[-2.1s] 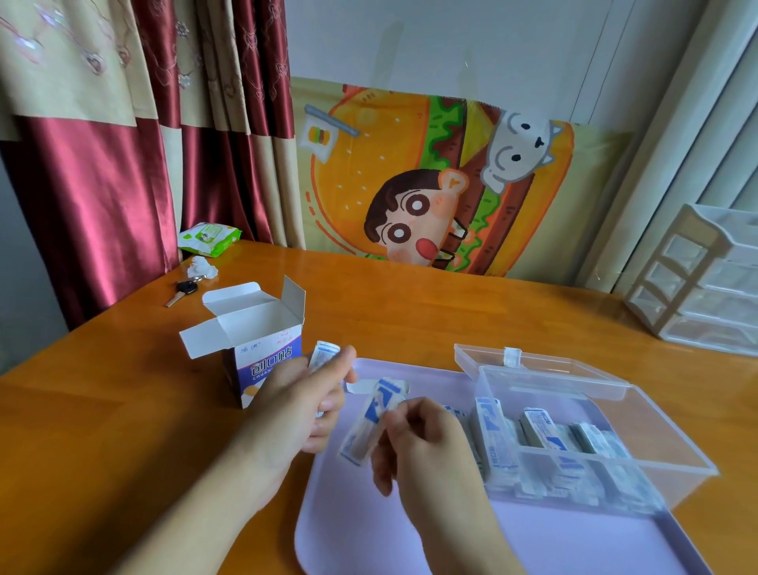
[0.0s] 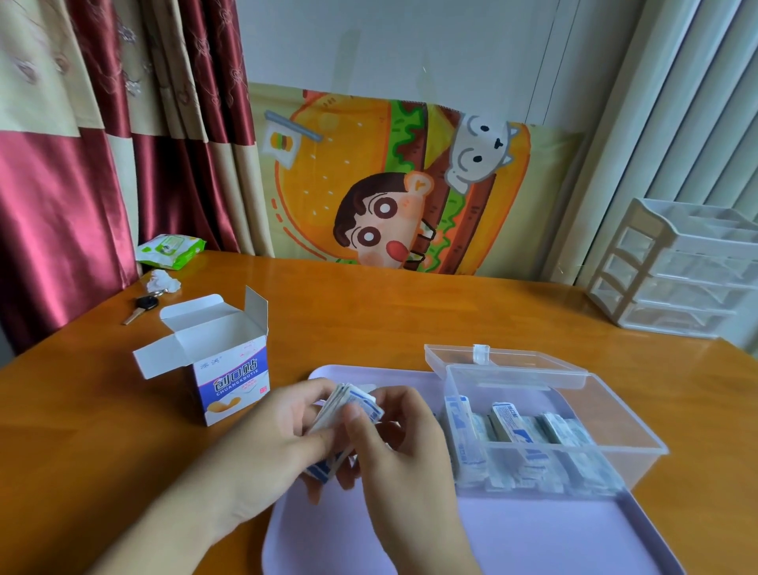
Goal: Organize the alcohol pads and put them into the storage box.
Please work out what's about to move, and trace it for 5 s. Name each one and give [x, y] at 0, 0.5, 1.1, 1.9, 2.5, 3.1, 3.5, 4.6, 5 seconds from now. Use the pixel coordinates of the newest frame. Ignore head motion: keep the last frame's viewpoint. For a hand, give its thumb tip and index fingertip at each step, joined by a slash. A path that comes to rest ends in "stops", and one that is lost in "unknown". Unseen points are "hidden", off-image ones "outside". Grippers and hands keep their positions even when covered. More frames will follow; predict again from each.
stack of blue and white pads: [341, 427] [337, 421] [336, 417] [337, 412] stops
left hand: [359, 411]/[370, 418] [338, 399]/[357, 395] [338, 398]/[346, 383] [344, 402]/[344, 377] [334, 404]/[341, 375] [335, 404]/[342, 378] [338, 406]/[344, 382] [331, 398]/[334, 383] [335, 397]/[333, 379]
right hand: [352, 408]/[359, 415] [359, 408]/[364, 431] [359, 410]/[370, 431] [362, 411]/[376, 415] [363, 410]/[369, 411] [365, 408]/[369, 411] [364, 412]/[370, 414] [363, 410]/[375, 430] [366, 409]/[374, 423]

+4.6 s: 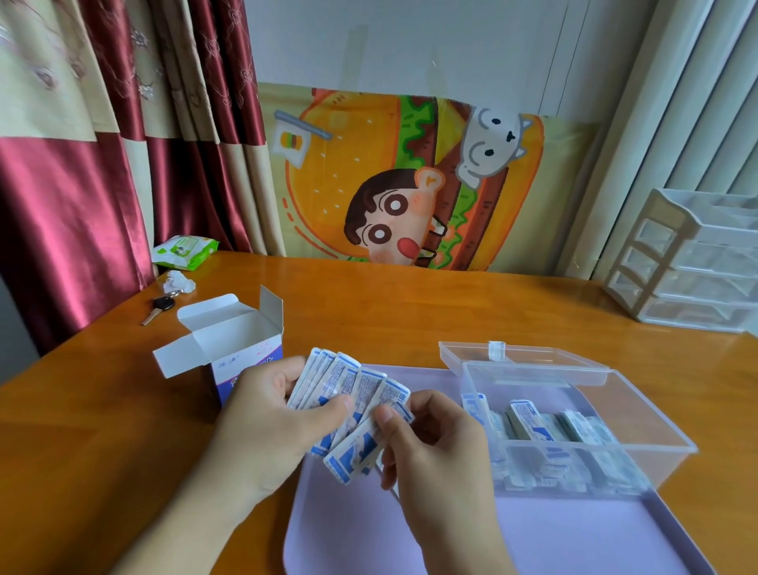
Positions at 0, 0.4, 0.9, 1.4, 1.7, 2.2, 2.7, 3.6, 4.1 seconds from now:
stack of blue and white pads: [346, 408] [349, 408] [349, 409] [353, 409] [356, 416] [360, 406] [365, 413] [361, 419] [361, 424]
left hand: [348, 396]/[351, 382] [352, 395]/[350, 377] [355, 396]/[352, 379] [354, 396]/[357, 380] [357, 395]/[369, 387] [356, 394]/[365, 384] [360, 397]/[371, 403] [353, 396]/[362, 399] [353, 392]/[362, 407]
right hand: [381, 409]/[393, 429] [383, 407]/[392, 421] [379, 411]/[372, 421] [386, 404]/[376, 406] [378, 412]/[371, 421] [387, 404]/[370, 403] [393, 406]/[386, 421] [387, 411]/[388, 403] [380, 415]/[375, 416]

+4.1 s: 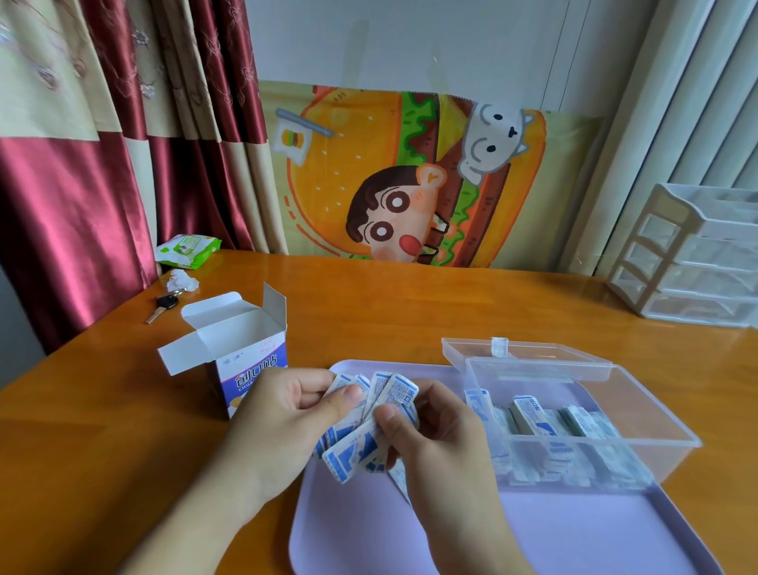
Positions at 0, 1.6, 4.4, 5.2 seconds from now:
stack of blue and white pads: [365, 420] [306, 407] [406, 392] [528, 370]
left hand: [356, 388]/[366, 403] [333, 367]/[328, 405] [383, 389]/[394, 372] [388, 408]/[402, 410]
right hand: [383, 411]/[378, 411] [444, 482]/[426, 442] [421, 395]/[422, 420] [539, 373]/[541, 387]

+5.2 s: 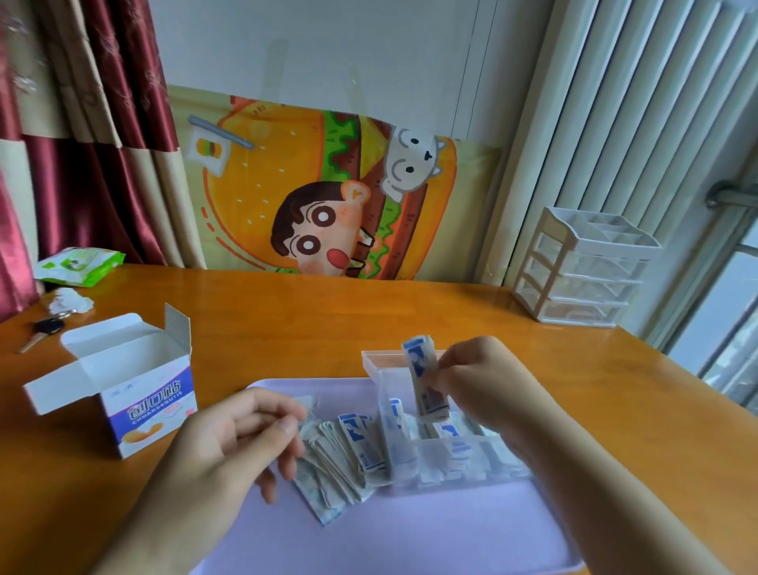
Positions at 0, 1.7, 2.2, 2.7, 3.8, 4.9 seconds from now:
stack of blue and white pads: [426, 378] [395, 421] stops
loose pile of wrapped pads: [338, 462] [249, 466] [261, 467] [280, 454] [283, 448] [265, 481]
right hand: [440, 380]/[441, 393] [254, 451]/[259, 448] [273, 460]/[277, 468] [309, 501]/[305, 458] [279, 528]/[301, 485] [275, 426]/[269, 464]

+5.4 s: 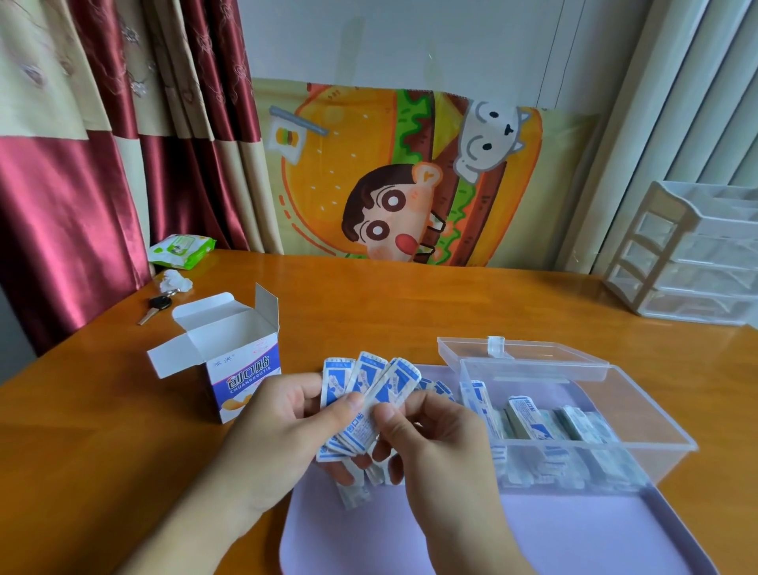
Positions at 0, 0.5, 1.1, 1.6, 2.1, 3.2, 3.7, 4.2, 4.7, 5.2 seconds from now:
stack of blue and white pads: [365, 403] [359, 393] [364, 404] [325, 408] [310, 394] [311, 413] [314, 413] [340, 407] [319, 397] [323, 394]
small bunch of blue and white pads: [438, 390] [438, 390] [438, 390] [438, 390] [438, 390] [438, 390] [408, 408] [386, 399] [358, 387] [382, 399]
left hand: [357, 398]/[369, 395] [348, 390]/[354, 384] [350, 384]/[366, 407] [334, 387]/[348, 403] [321, 387]/[337, 389] [314, 384]/[334, 402] [324, 390]/[340, 403] [363, 386]/[353, 429] [361, 393]/[352, 416] [376, 394]/[337, 429]
right hand: [380, 409]/[385, 435] [381, 403]/[385, 431] [380, 404]/[378, 429] [361, 437]/[348, 410] [392, 439]/[386, 427] [371, 451]/[371, 391] [397, 482]/[399, 452] [377, 411]/[372, 421] [358, 414]/[376, 401] [368, 423]/[362, 414]

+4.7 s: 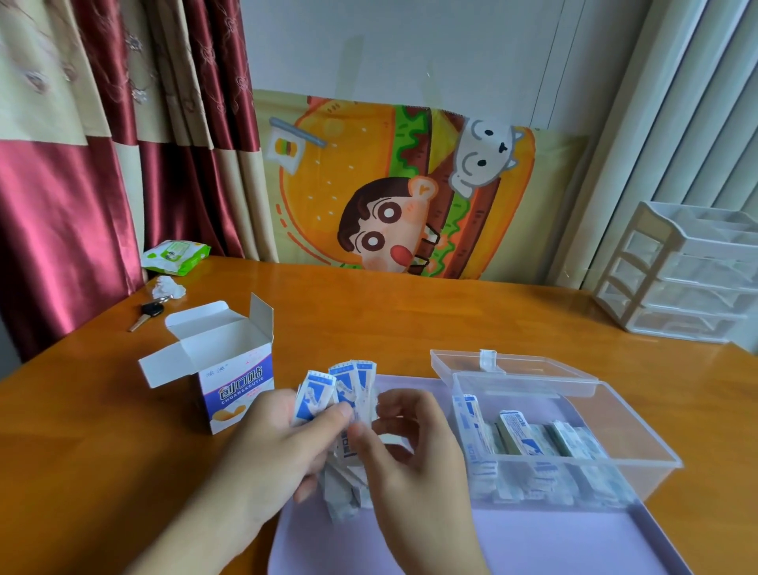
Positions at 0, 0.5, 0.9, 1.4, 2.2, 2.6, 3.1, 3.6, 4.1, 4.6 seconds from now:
stack of blue and white pads: [313, 409] [318, 406] [303, 400] [306, 407] [299, 390] [323, 431] [323, 408] [322, 408] [330, 417] [277, 399]
small bunch of blue and white pads: [355, 403] [375, 417] [379, 415] [365, 415] [379, 413] [360, 434] [367, 418] [364, 420] hidden hidden
left hand: [355, 406]/[345, 429] [370, 407]/[331, 442] [340, 398]/[326, 425] [338, 410]/[350, 414] [331, 404]/[344, 397] [348, 445]/[356, 466] [349, 403]/[367, 421] [344, 405]/[363, 416] [350, 398]/[352, 413] [302, 378]/[307, 391]
right hand: [352, 427]/[370, 414] [361, 436]/[355, 427] [376, 426]/[366, 431] [369, 426]/[353, 434] [370, 419]/[364, 427] [371, 430]/[362, 438] [374, 424]/[361, 436] [368, 428]/[355, 439] [337, 452]/[330, 443] [366, 463]/[370, 442]

